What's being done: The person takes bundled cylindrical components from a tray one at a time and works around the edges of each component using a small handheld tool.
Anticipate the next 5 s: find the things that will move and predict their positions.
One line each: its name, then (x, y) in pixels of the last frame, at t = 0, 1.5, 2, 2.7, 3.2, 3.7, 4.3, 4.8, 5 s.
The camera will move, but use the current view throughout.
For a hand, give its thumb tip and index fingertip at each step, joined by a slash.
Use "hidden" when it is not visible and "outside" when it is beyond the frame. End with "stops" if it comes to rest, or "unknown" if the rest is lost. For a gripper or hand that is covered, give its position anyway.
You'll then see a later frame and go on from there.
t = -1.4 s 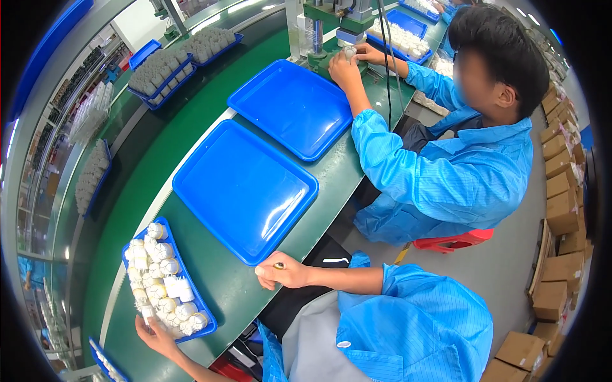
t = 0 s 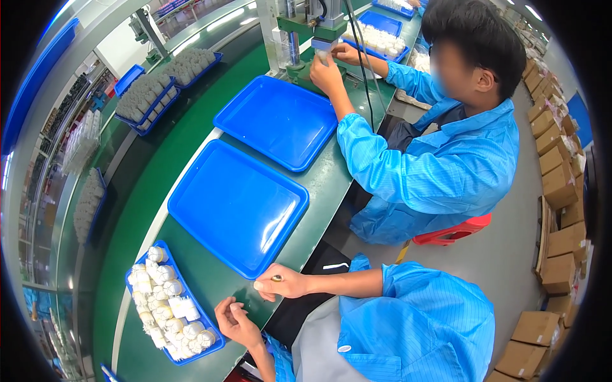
small yellow hand tool: (275, 278) (261, 188) (228, 172) (280, 275) (277, 287) (269, 291) (281, 288) (270, 306) (270, 305)
white banded cylindrical bundle: hidden (225, 171) (217, 174) (225, 295) (227, 294) (245, 312) (238, 320) (248, 321) (253, 324)
left hand: (233, 305)/(231, 299) (239, 300)/(239, 296) (239, 299)/(234, 291) (230, 291)/(221, 285) (234, 290)/(226, 285) (256, 318)/(235, 298) (236, 326)/(241, 296) (254, 324)/(251, 296) (272, 322)/(256, 297)
right hand: (257, 284)/(275, 296) (246, 196)/(253, 191) (223, 187)/(233, 173) (269, 292)/(253, 272) (267, 300)/(251, 285) (263, 315)/(247, 297) (278, 243)/(284, 275) (281, 290)/(282, 303) (282, 285)/(284, 302)

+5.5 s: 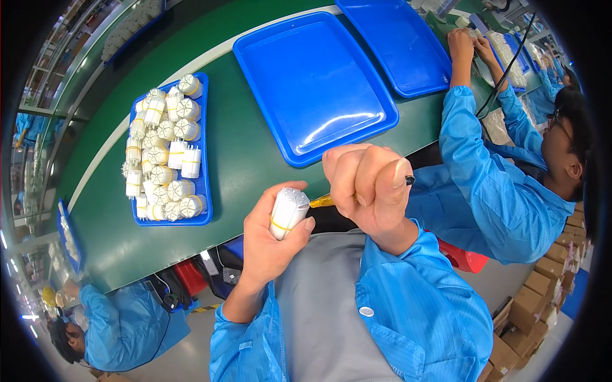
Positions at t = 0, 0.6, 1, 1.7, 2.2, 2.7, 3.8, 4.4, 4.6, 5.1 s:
small yellow hand tool: (354, 193) (339, 182) (339, 170) (332, 178) (362, 192) (354, 193) stops
white banded cylindrical bundle: (288, 212) (288, 211) (282, 208) (275, 203) (276, 208) stops
left hand: (311, 221)/(301, 187) (306, 217)/(299, 191) (303, 215)/(293, 187) (286, 210)/(288, 181) (287, 225)/(276, 175) (284, 217)/(290, 177) (259, 210)/(289, 178) (251, 202)/(284, 175) (248, 205)/(283, 176) (251, 203)/(280, 172)
right hand: (400, 174)/(360, 201) (350, 145)/(344, 189) (379, 121)/(355, 164) (365, 139)/(340, 183) (413, 170)/(373, 209) (395, 172)/(359, 211) (391, 168)/(358, 206) unknown

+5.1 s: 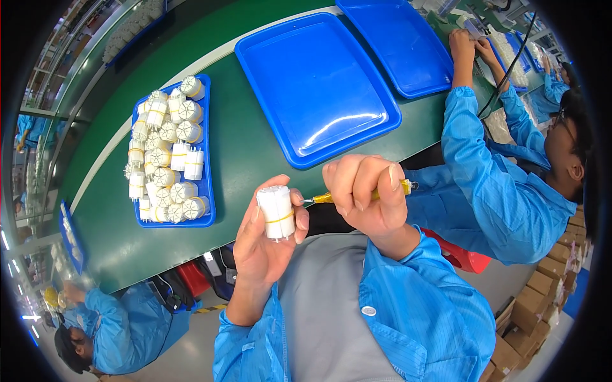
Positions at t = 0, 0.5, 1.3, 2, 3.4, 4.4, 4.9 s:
small yellow hand tool: (356, 194) (356, 194) (357, 193) (362, 191) (350, 184) (335, 185) (334, 183)
white banded cylindrical bundle: (276, 211) (277, 215) (279, 222) (277, 219) (220, 196) (195, 191) (196, 195)
left hand: (253, 205)/(282, 174) (258, 212)/(283, 177) (268, 233)/(287, 188) (260, 224)/(286, 179) (220, 204)/(213, 164) (199, 201)/(195, 179) (191, 204)/(192, 185)

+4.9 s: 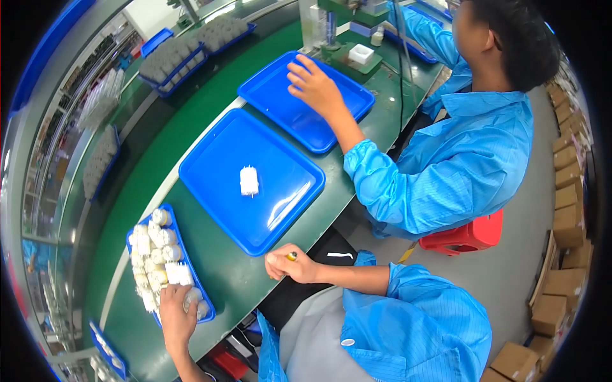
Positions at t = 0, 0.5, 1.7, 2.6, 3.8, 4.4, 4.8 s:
white banded cylindrical bundle: (249, 181) (249, 181) (236, 216) (223, 255) (248, 286) (256, 288) (259, 287)
left hand: (194, 305)/(189, 291) (192, 300)/(189, 286) (247, 219)/(225, 202) (233, 257)/(221, 246) (244, 291)/(255, 261) (263, 293)/(261, 265) (277, 289)/(262, 267)
right hand: (269, 257)/(284, 273) (265, 255)/(278, 272) (269, 254)/(283, 271) (270, 252)/(282, 269) (307, 219)/(296, 262) (298, 244)/(295, 275) (285, 242)/(297, 269)

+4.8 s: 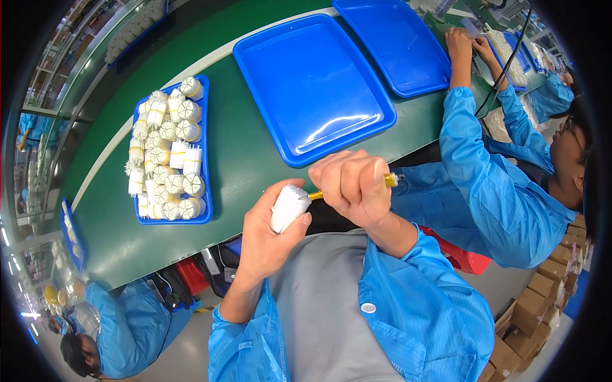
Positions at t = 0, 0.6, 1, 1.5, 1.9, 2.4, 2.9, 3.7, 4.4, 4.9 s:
small yellow hand tool: (350, 188) (361, 188) (353, 202) (361, 173) (356, 187) (363, 173) (355, 190) (350, 176) (358, 185) (358, 184)
left hand: (308, 218)/(300, 185) (297, 214)/(294, 177) (306, 223)/(302, 188) (295, 208)/(303, 177) (297, 212)/(302, 181) (274, 198)/(297, 173) (288, 208)/(300, 178) (284, 201)/(299, 172) (273, 210)/(294, 177) (265, 205)/(288, 173)
right hand: (379, 168)/(355, 204) (404, 157)/(370, 200) (389, 186)/(354, 216) (394, 137)/(371, 182) (385, 162)/(358, 202) (402, 139)/(378, 180) (392, 165)/(360, 205) (379, 142)/(357, 185) (394, 155)/(368, 196) (394, 154)/(368, 195)

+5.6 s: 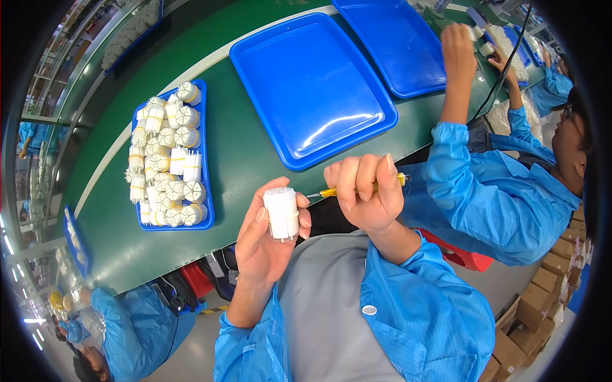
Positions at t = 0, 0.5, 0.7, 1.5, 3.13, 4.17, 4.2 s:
small yellow hand tool: (357, 187) (351, 183) (342, 183) (326, 187) (322, 188) (356, 198) (356, 200)
white banded cylindrical bundle: (282, 212) (271, 211) (246, 206) (173, 162) (176, 167) stops
white banded cylindrical bundle: hidden (320, 93) (320, 93) (320, 93) (240, 158) (286, 221) (289, 222)
left hand: (259, 209)/(282, 178) (265, 216)/(277, 176) (242, 209)/(253, 171) (186, 165)/(170, 153) (254, 154)/(243, 142) (280, 220)/(290, 190) (281, 221)/(292, 191)
right hand: (392, 157)/(366, 197) (380, 152)/(360, 193) (360, 154)/(350, 191) (326, 167)/(325, 194) (311, 173)/(316, 195) (389, 169)/(359, 205) (395, 172)/(363, 210)

